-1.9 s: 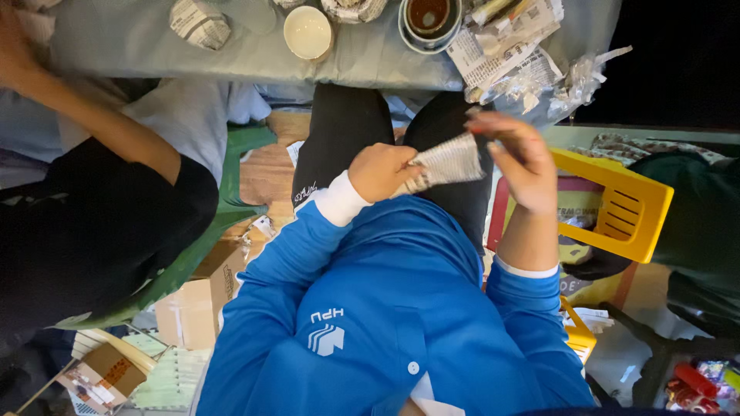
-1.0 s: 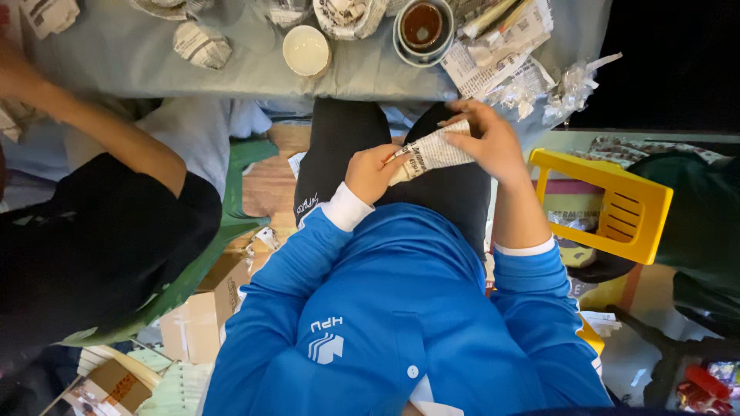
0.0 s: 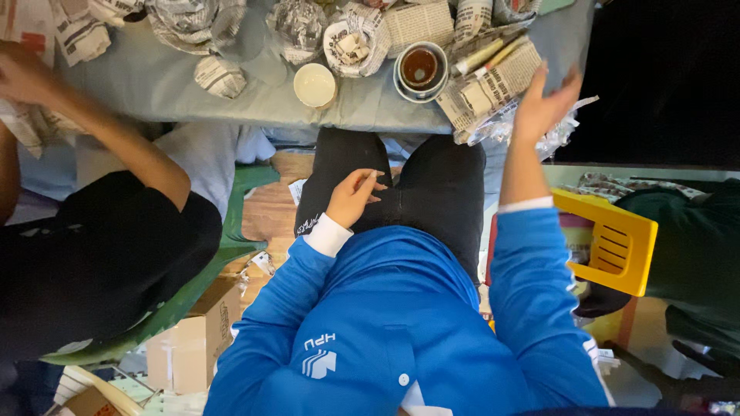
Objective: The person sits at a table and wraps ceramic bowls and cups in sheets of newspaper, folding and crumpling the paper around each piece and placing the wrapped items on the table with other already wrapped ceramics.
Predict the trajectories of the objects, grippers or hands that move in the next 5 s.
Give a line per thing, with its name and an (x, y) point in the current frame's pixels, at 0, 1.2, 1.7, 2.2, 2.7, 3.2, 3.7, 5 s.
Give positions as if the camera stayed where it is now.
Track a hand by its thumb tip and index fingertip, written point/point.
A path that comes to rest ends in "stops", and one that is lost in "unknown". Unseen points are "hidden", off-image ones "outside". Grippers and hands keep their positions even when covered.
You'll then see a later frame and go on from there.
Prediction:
stack of folded newspapers: (486, 83) (490, 72) (527, 95) (435, 175) (394, 173) (393, 162) (164, 58) (116, 31)
left hand: (376, 174)/(384, 171) (387, 186)/(394, 185) (389, 185)/(394, 174) (425, 212)/(415, 144) (394, 201)/(391, 172) (390, 195)/(389, 178) (145, 37)/(152, 35) (368, 155)/(369, 148)
right hand: (548, 40)/(597, 39) (481, 52)/(534, 48) (531, 101)/(530, 84) (437, 183)/(448, 144) (412, 200)/(417, 162) (412, 186)/(413, 161) (433, 164)/(426, 151) (439, 152)/(442, 136)

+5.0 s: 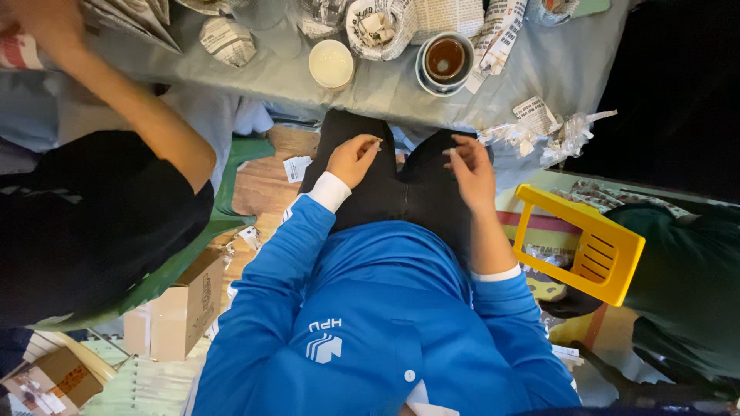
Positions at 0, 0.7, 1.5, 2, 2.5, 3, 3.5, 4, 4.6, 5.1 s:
newspaper sheet with blue headline: (499, 32) outside (513, 85) (428, 178) (457, 205) (450, 226) (439, 231) (445, 234) stops
left hand: (377, 144)/(378, 137) (382, 157)/(381, 152) (385, 153)/(386, 149) (426, 164)/(427, 134) (438, 236)/(448, 159) (432, 214)/(447, 168) (432, 232)/(439, 180) (435, 242)/(447, 190) (432, 249)/(447, 190) (431, 248)/(450, 197)
right hand: (450, 150)/(455, 134) (481, 7)/outside (499, 99)/(508, 98) (434, 192)/(426, 171) (422, 216)/(455, 170) (467, 224)/(459, 208) (452, 210)/(450, 202) (456, 207)/(458, 207) (463, 214)/(459, 214) (465, 215)/(463, 212)

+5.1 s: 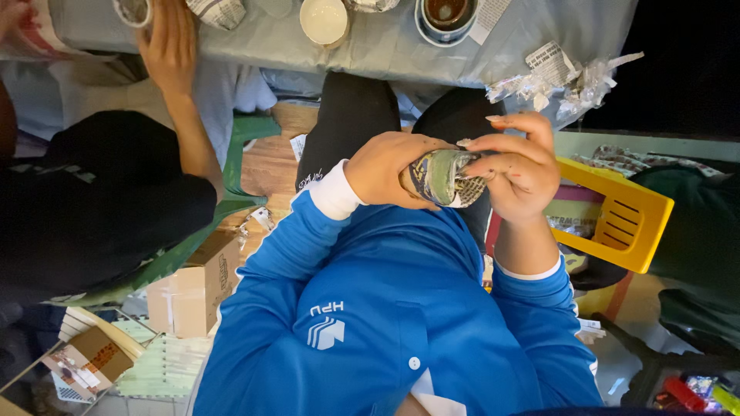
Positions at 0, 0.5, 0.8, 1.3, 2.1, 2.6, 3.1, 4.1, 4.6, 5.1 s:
newspaper sheet with blue headline: (445, 178) (447, 179) (441, 177) (439, 181) (440, 167) (440, 162) (444, 147) (443, 151) (448, 165) (444, 168)
left hand: (437, 210)/(455, 152) (433, 216)/(454, 155) (428, 213)/(446, 153) (428, 217)/(446, 157) (432, 205)/(443, 143) (429, 203)/(435, 141) (428, 179)/(421, 121) (425, 186)/(419, 124) (425, 207)/(431, 143) (418, 208)/(428, 154)
right hand: (471, 169)/(469, 168) (476, 170)/(480, 166) (467, 186)/(470, 168) (457, 180)/(465, 178) (476, 171)/(476, 163) (501, 161)/(500, 158) (509, 161)/(535, 136) (484, 160)/(466, 135) (491, 153)/(478, 137) (475, 161)/(457, 154)

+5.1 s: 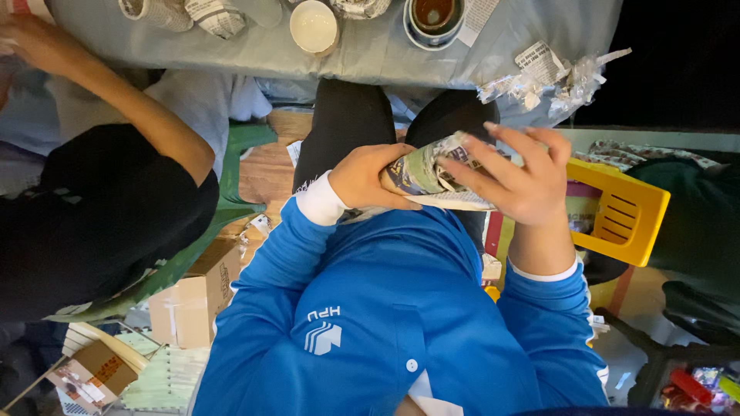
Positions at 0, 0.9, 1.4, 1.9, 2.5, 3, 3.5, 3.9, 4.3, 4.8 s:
newspaper sheet with blue headline: (437, 171) (441, 145) (450, 150) (433, 97) (475, 128) (534, 103) (599, 77) (445, 173) (451, 132) (455, 123)
clear drinking glass: hidden hidden hidden hidden hidden (392, 127) (391, 127) (442, 162) (457, 136) (548, 46)
left hand: (413, 211)/(421, 157) (417, 198)/(417, 146) (417, 202)/(418, 146) (406, 138)/(399, 102) (384, 117)/(416, 116) (382, 133)/(408, 122) (394, 150)/(398, 117) (429, 192)/(429, 154) (410, 177)/(429, 138) (426, 171)/(438, 141)
right hand: (467, 163)/(448, 157) (458, 180)/(488, 132) (514, 126)/(519, 128) (434, 152)/(444, 114) (560, 140)/(552, 142) unknown

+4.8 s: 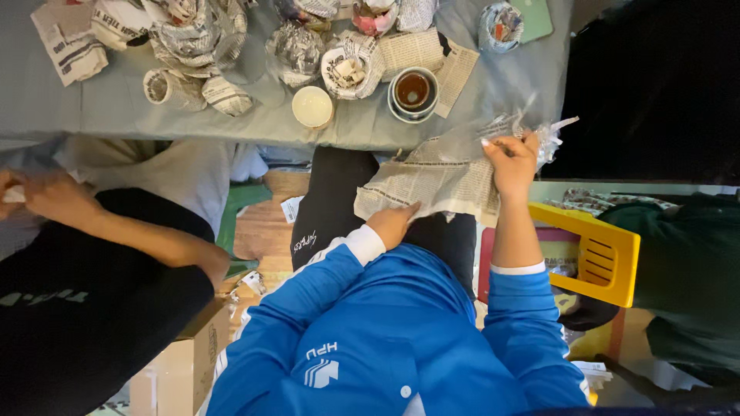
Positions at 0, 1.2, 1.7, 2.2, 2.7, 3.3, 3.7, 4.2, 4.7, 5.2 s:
newspaper sheet with blue headline: (437, 179) (422, 184) (424, 185) (427, 183) (441, 149) (432, 179) (479, 164) (410, 226) (409, 218) (424, 212)
clear drinking glass: (509, 116) outside outside outside hidden hidden hidden hidden hidden hidden
left hand: (414, 223)/(423, 195) (392, 223)/(392, 217) (391, 224)/(390, 221) (390, 221)/(393, 214) (383, 209)/(383, 207) (372, 235)/(382, 223) (368, 205)/(378, 203) (339, 247)/(337, 252) (329, 203)/(308, 191) (339, 177)/(343, 160)
right hand: (483, 140)/(494, 138) outside outside outside (549, 39)/(575, 6) (489, 187)/(488, 169) (523, 217)/(529, 181) (470, 257)/(467, 261) (462, 242)/(459, 239) (475, 240)/(471, 224)

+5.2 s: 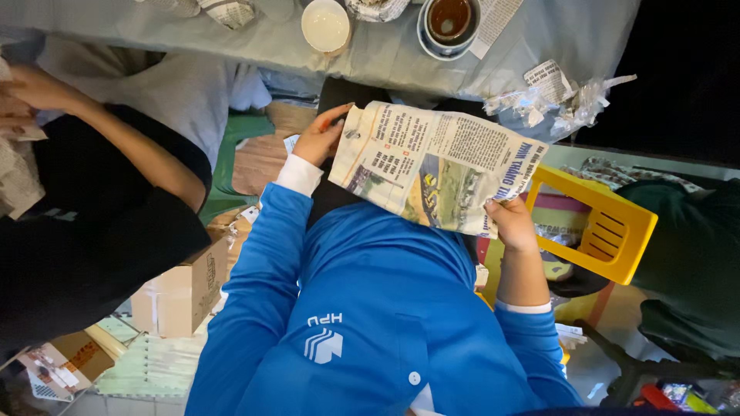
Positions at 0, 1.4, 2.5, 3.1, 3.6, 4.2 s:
newspaper sheet with blue headline: (437, 168) (474, 156) (464, 168) (444, 159) (441, 138) (470, 135)
left hand: (349, 118)/(355, 99) (404, 167)/(449, 139) (429, 166)/(430, 157) (367, 144)/(395, 136) (322, 124)/(354, 108) (429, 158)/(413, 102)
right hand: (486, 203)/(485, 186) (528, 208)/(566, 129) (450, 173)/(473, 164) (499, 170)/(493, 155) (532, 161)/(537, 153) (500, 152)/(503, 125)

